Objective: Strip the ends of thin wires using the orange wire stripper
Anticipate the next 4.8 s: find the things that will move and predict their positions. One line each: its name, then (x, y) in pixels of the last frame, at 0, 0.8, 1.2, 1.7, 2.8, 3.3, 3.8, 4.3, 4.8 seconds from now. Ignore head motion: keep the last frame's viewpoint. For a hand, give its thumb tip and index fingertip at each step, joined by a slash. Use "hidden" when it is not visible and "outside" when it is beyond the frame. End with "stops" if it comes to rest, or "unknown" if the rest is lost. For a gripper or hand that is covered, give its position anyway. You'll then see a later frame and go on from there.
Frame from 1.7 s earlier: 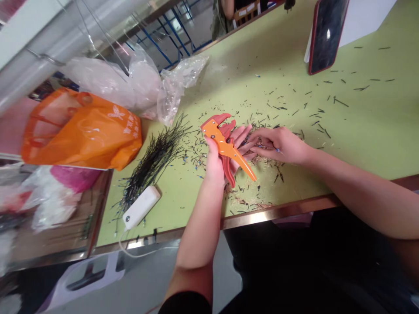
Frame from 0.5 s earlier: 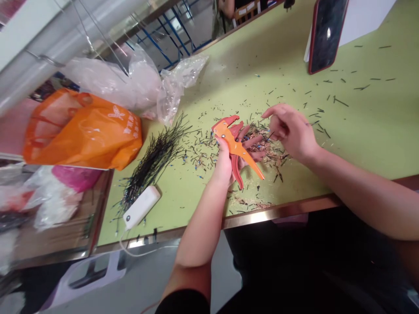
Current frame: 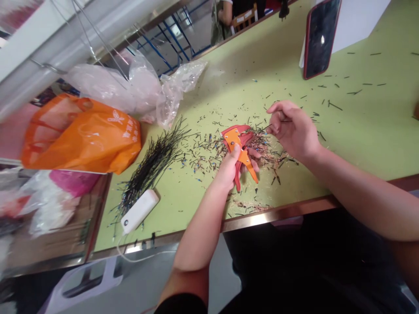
orange wire stripper: (234, 148) (243, 150) (242, 150) (241, 149) (241, 148) (241, 149) (221, 145) (237, 146) (248, 135)
thin black wire with blue tip: hidden (261, 134) (260, 134) (259, 133) (272, 120) (268, 119) (278, 105) (261, 131) (274, 123)
right hand: (281, 96)/(270, 115) (262, 125)/(262, 126) (262, 129)/(263, 127) (261, 129)/(263, 127) (252, 145)/(248, 141) (263, 112)/(258, 127) (274, 96)/(270, 109) (245, 132)/(251, 139) (258, 123)/(260, 129)

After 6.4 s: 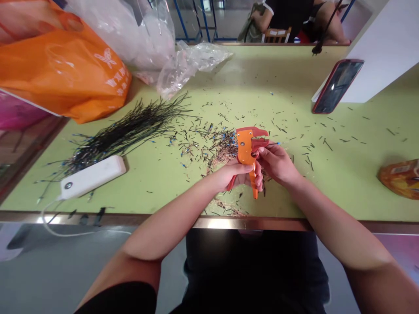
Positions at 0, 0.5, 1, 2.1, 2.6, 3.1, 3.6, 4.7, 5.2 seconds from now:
orange wire stripper: (247, 151) (245, 150) (245, 147) (249, 148) (248, 148) (235, 136) (239, 135) (189, 111) (179, 109)
thin black wire with blue tip: (268, 146) (269, 146) (269, 146) (283, 138) (282, 138) (262, 121) hidden hidden hidden
left hand: (253, 166)/(257, 175) (255, 162)/(251, 176) (256, 157)/(246, 175) (257, 162)/(257, 169) (257, 160)/(251, 173) (245, 145)/(245, 157) (250, 144)/(249, 156) (203, 115)/(215, 129) (197, 115)/(211, 126)
right hand: (257, 148)/(256, 151) (255, 148)/(252, 151) (253, 148)/(252, 151) (270, 136)/(272, 139) (270, 135)/(271, 138) unknown

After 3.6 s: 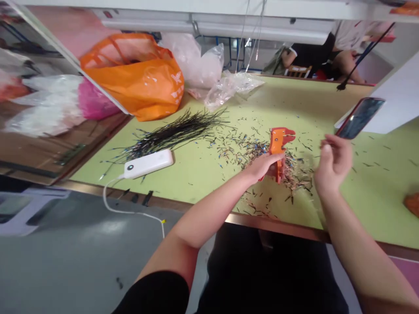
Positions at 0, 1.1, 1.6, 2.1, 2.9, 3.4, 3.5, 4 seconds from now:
orange wire stripper: (278, 147) (244, 124) (240, 121) (236, 122) (240, 124) (251, 127) (258, 131) (272, 142)
thin black wire with blue tip: hidden hidden hidden hidden hidden (281, 126) (287, 130) (297, 131)
left hand: (288, 155)/(283, 166) (254, 128)/(258, 140) (250, 128)/(258, 137) (247, 126)/(253, 135) (252, 127)/(256, 137) (261, 131)/(263, 142) (268, 137)/(268, 148) (280, 153)/(281, 163)

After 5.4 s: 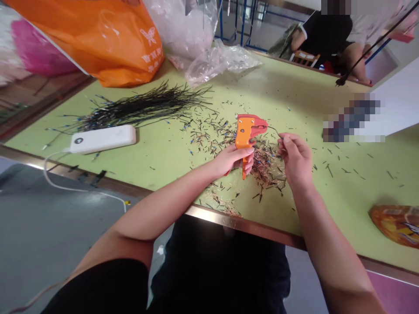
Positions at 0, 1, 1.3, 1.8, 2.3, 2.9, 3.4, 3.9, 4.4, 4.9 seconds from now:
orange wire stripper: (245, 137) (256, 144) (231, 124) (251, 143) (251, 143) (251, 144) (253, 145) (254, 145) (244, 136) (250, 143)
thin black wire with blue tip: (274, 130) (279, 138) (273, 143) (261, 152) (261, 151) (261, 153) (261, 155) (261, 156) (271, 146) (272, 138)
left hand: (257, 150)/(247, 162) (259, 153)/(249, 167) (241, 134)/(241, 146) (260, 161)/(258, 162) (260, 163)/(259, 163) (266, 162)/(254, 171) (269, 166)/(253, 173) (268, 166)/(249, 175) (254, 154)/(248, 162) (256, 163)/(254, 168)

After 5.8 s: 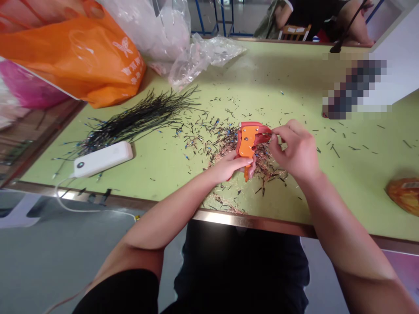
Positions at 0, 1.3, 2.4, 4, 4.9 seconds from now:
orange wire stripper: (248, 142) (202, 116) (243, 142) hidden (247, 145)
thin black wire with blue tip: (269, 133) hidden (254, 150) (253, 152) (274, 137)
left hand: (256, 161)/(253, 166) (216, 121)/(218, 136) (255, 161)/(253, 164) unknown
right hand: (274, 137)/(270, 142) (317, 104)/(311, 119) (254, 154)/(261, 167) (252, 155)/(255, 166) (275, 139)/(289, 149)

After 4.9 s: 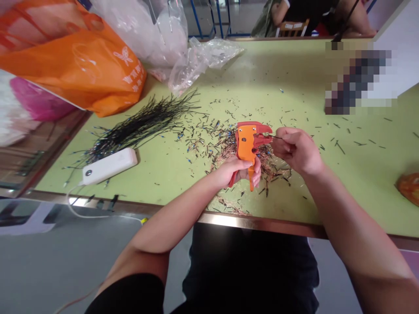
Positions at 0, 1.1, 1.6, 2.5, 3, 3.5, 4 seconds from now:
orange wire stripper: (247, 146) (250, 145) (248, 145) (237, 138) (238, 140) (237, 142) (240, 143)
thin black wire with blue tip: (275, 136) (272, 139) (270, 138) (252, 144) (253, 148) (251, 154) (251, 155)
left hand: (254, 164)/(254, 173) (261, 164)/(250, 176) (263, 158)/(247, 173) (249, 157)/(249, 154) (251, 160)/(250, 153) (253, 158)/(251, 160) (257, 158)/(251, 171)
right hand: (276, 139)/(291, 148) (270, 139)/(285, 149) (269, 133)/(284, 146) (255, 144)/(258, 160) (253, 155)/(259, 168) (251, 159)/(256, 173) (251, 160)/(254, 174)

